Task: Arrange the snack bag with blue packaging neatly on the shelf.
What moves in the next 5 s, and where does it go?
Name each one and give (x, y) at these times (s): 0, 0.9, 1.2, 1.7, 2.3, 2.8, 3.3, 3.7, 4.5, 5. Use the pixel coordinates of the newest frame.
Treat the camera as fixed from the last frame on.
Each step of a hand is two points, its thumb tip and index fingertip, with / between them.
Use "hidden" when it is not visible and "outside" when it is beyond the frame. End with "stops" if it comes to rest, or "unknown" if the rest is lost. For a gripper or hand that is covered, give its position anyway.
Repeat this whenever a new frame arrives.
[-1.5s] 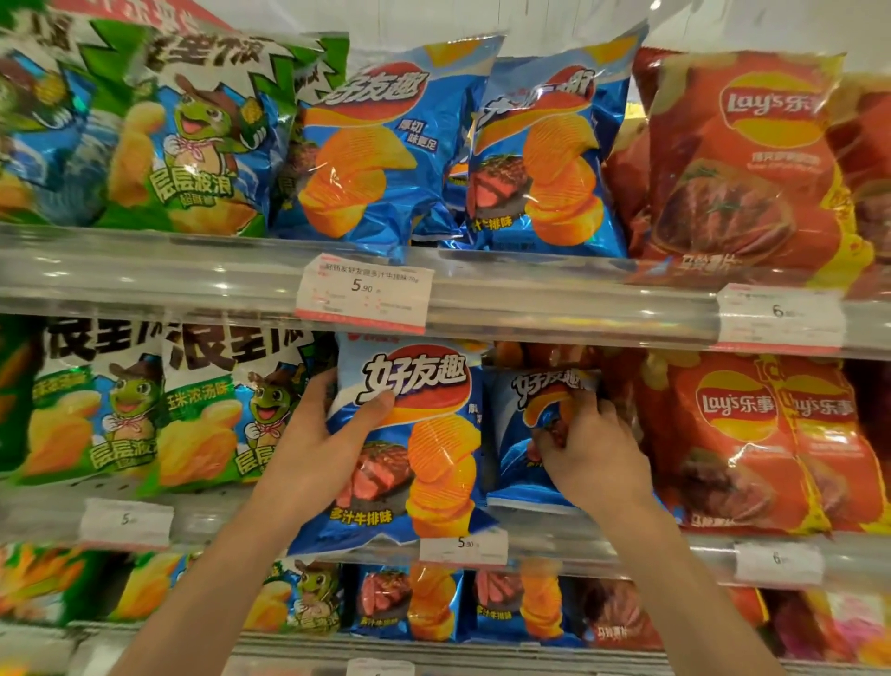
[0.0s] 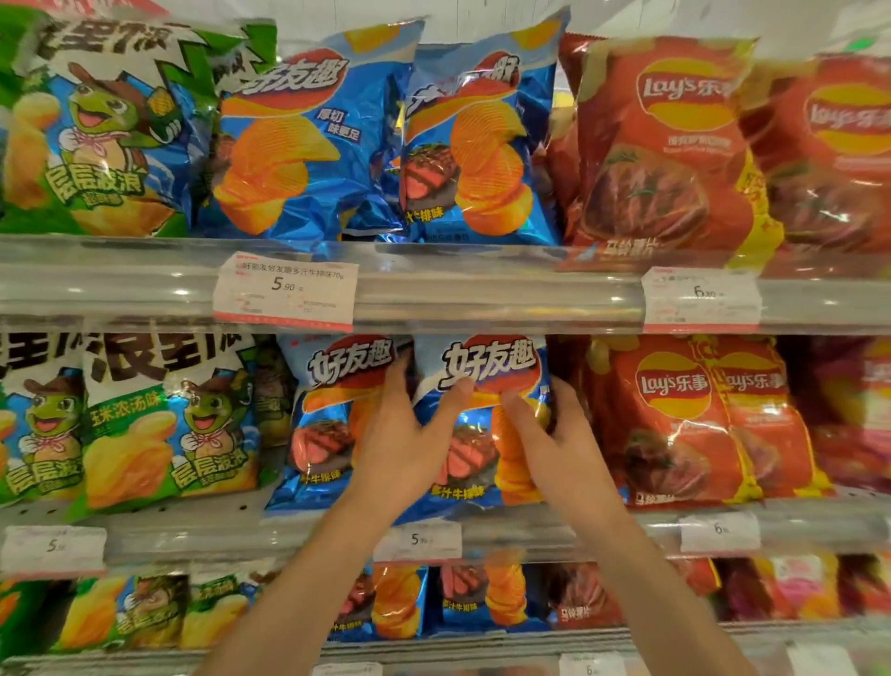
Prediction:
blue steak-flavor chip bag: (482, 422) (488, 418) (488, 419) (500, 415) (498, 415) (499, 418) (499, 417) (506, 415) stops
left hand: (466, 381)/(427, 346) (391, 438)/(368, 382) (390, 443)/(370, 400) (417, 490)/(411, 460) (476, 358)/(442, 340) (462, 351)/(462, 356) (466, 358)/(464, 357) (471, 357)/(458, 341) (484, 385)/(455, 332) (507, 393)/(491, 341)
right hand: (510, 396)/(520, 378) (460, 427)/(509, 366) (518, 431)/(539, 390) (606, 499)/(599, 486) (541, 373)/(566, 348) (545, 364)/(547, 354) (541, 360)/(534, 368) (544, 363)/(547, 372) (544, 396)/(559, 345) (536, 405)/(550, 352)

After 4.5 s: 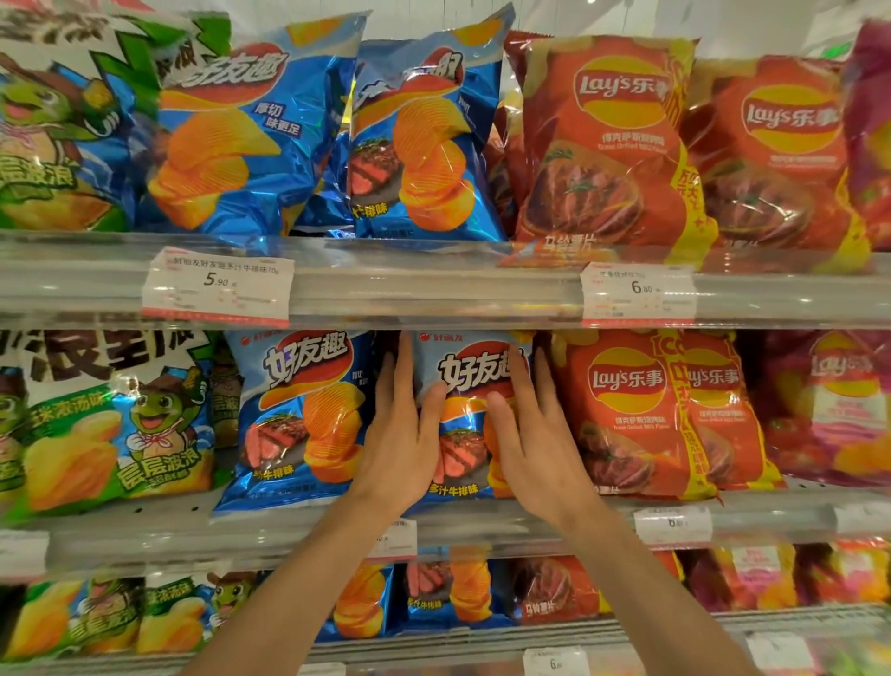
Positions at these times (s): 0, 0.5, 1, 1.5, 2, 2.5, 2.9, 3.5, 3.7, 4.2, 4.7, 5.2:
blue steak-flavor chip bag: (299, 418) (299, 418) (299, 418) (299, 418) (299, 418) (306, 416) (317, 414) (312, 418) (302, 418) (324, 415) (315, 414) (322, 418)
left hand: (437, 382)/(410, 329) (462, 390)/(447, 338) (420, 429)/(410, 382) (253, 495)/(283, 463) (207, 470)/(214, 447) (289, 377)/(253, 330) (275, 363)/(243, 322) (275, 374)/(259, 323) (297, 407)/(285, 349) (362, 421)/(360, 358) (292, 395)/(274, 343) (299, 383)/(280, 335)
right hand: (496, 392)/(513, 341) (490, 401)/(505, 349) (513, 435)/(524, 403) (467, 541)/(458, 527) (411, 494)/(405, 485) (335, 383)/(361, 353) (338, 363)/(361, 370) (331, 378)/(363, 357) (382, 400)/(399, 361) (427, 398)/(466, 347) (369, 397)/(394, 352) (333, 397)/(359, 352)

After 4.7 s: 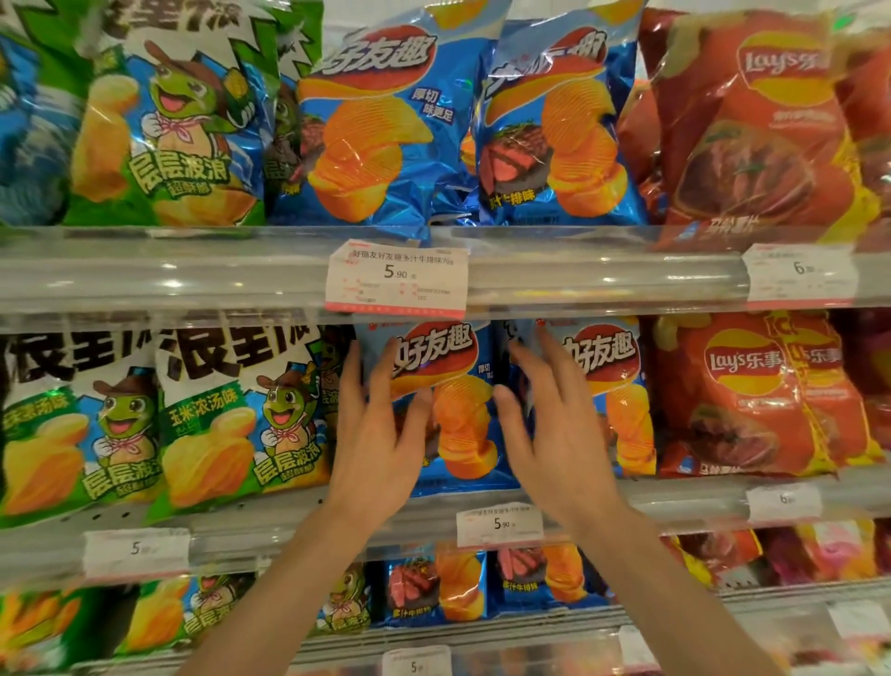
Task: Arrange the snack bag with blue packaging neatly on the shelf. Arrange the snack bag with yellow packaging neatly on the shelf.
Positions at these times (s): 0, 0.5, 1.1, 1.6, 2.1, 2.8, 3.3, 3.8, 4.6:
green and white frog snack bag: (242, 415) (242, 415) (242, 415) (242, 415) (234, 406) (285, 410) (277, 413) (258, 415) (268, 412)
left hand: (420, 386)/(392, 335) (421, 375)/(391, 327) (320, 493)/(323, 455) (191, 511)/(206, 484) (156, 449)/(139, 387) (210, 341)/(206, 332) (202, 350)/(191, 322) (228, 385)/(202, 321) (237, 392)/(202, 329)
right hand: (502, 386)/(517, 340) (457, 387)/(471, 341) (512, 480)/(513, 451) (433, 544)/(428, 526) (281, 427)/(296, 409) (289, 356)/(332, 348) (281, 364)/(347, 338) (289, 379)/(328, 327) (322, 384)/(363, 337)

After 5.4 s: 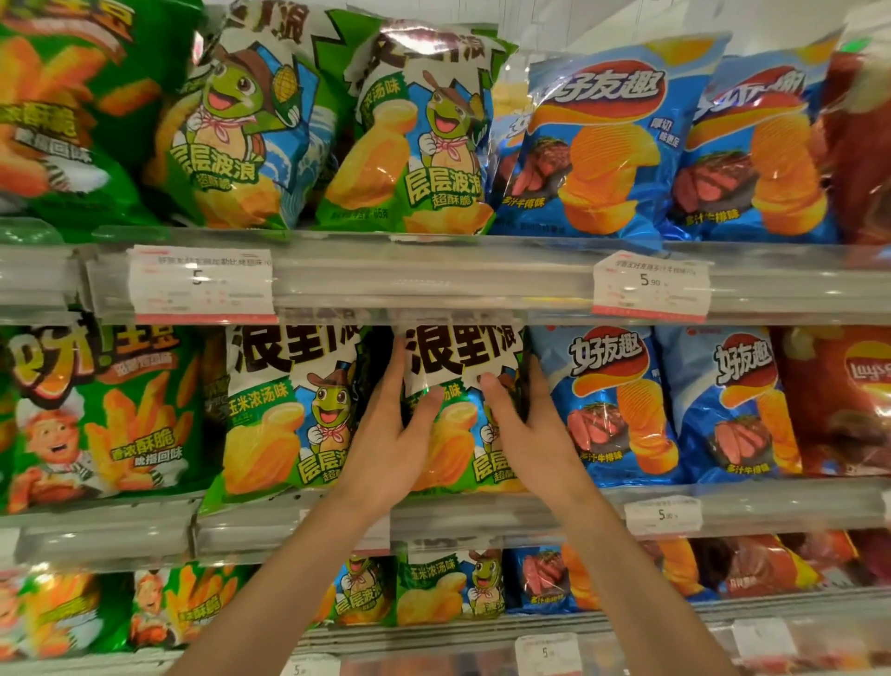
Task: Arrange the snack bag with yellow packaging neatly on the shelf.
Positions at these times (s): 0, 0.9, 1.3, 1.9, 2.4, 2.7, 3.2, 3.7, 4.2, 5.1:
green and white frog snack bag: (464, 407) (439, 408) (439, 408) (439, 408) (439, 408) (439, 408) (439, 408) (439, 408) (458, 410) (471, 405)
green and white frog snack bag: (290, 411) (290, 411) (290, 411) (304, 405) (290, 411) (296, 409) (290, 413) (289, 411) (313, 410) (302, 411)
left hand: (437, 383)/(401, 325) (237, 527)/(243, 490) (218, 466)/(192, 412) (245, 351)/(242, 331) (239, 359)/(210, 314) (266, 369)/(253, 317) (262, 371)/(237, 315) (268, 396)/(244, 324) (342, 411)/(330, 353) (274, 387)/(249, 335)
right hand: (486, 375)/(519, 346) (466, 547)/(455, 542) (387, 481)/(378, 469) (301, 350)/(357, 344) (305, 357)/(371, 318) (308, 382)/(326, 339) (302, 372)/(319, 321) (318, 375)/(342, 321) (415, 396)/(448, 346) (306, 399)/(341, 347)

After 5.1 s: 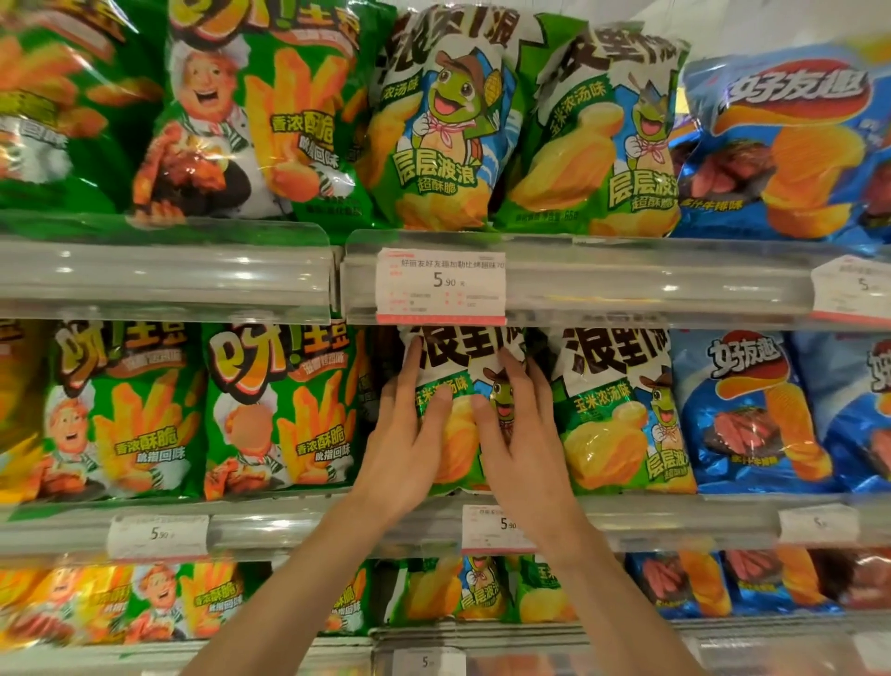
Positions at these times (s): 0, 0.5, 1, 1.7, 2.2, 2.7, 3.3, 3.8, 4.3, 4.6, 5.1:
green chef potato-stick bag: (281, 410) (281, 410) (281, 410) (280, 404) (307, 403) (299, 406) (304, 404) (296, 405) stops
left hand: (445, 385)/(415, 333) (383, 467)/(383, 439) (273, 502)/(293, 481) (253, 394)/(200, 341) (248, 351)/(233, 332) (241, 367)/(201, 309) (270, 375)/(249, 312) (144, 509)/(156, 447) (20, 525)/(61, 482) outside (55, 375)/(32, 324)
right hand: (481, 397)/(503, 347) (533, 468)/(519, 455) (477, 530)/(458, 526) (294, 390)/(307, 381) (305, 360)/(349, 342) (303, 373)/(369, 318) (301, 383)/(344, 321) (341, 516)/(345, 499) (266, 557)/(258, 543) (212, 510)/(214, 499) (127, 376)/(202, 345)

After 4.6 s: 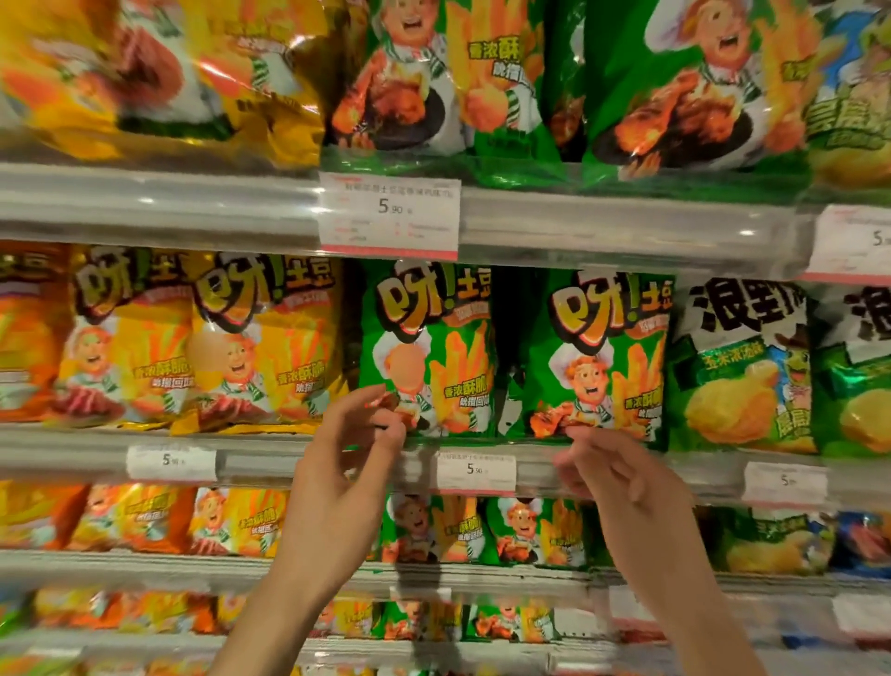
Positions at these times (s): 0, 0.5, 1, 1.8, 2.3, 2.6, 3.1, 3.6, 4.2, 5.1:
left hand: (397, 424)/(390, 393) (422, 320)/(357, 271) (409, 305)/(365, 267) (400, 309)/(366, 265) (452, 346)/(425, 275) (453, 351)/(422, 275) (402, 314)/(368, 280) (406, 316)/(370, 279) (300, 446)/(299, 425) (204, 365)/(173, 304)
right hand: (575, 449)/(565, 439) (471, 324)/(498, 297) (463, 312)/(485, 307) (466, 315)/(509, 305) (548, 349)/(603, 292) (550, 351)/(606, 295) (460, 318)/(503, 302) (465, 317)/(498, 318) (498, 471)/(484, 477) (296, 354)/(328, 327)

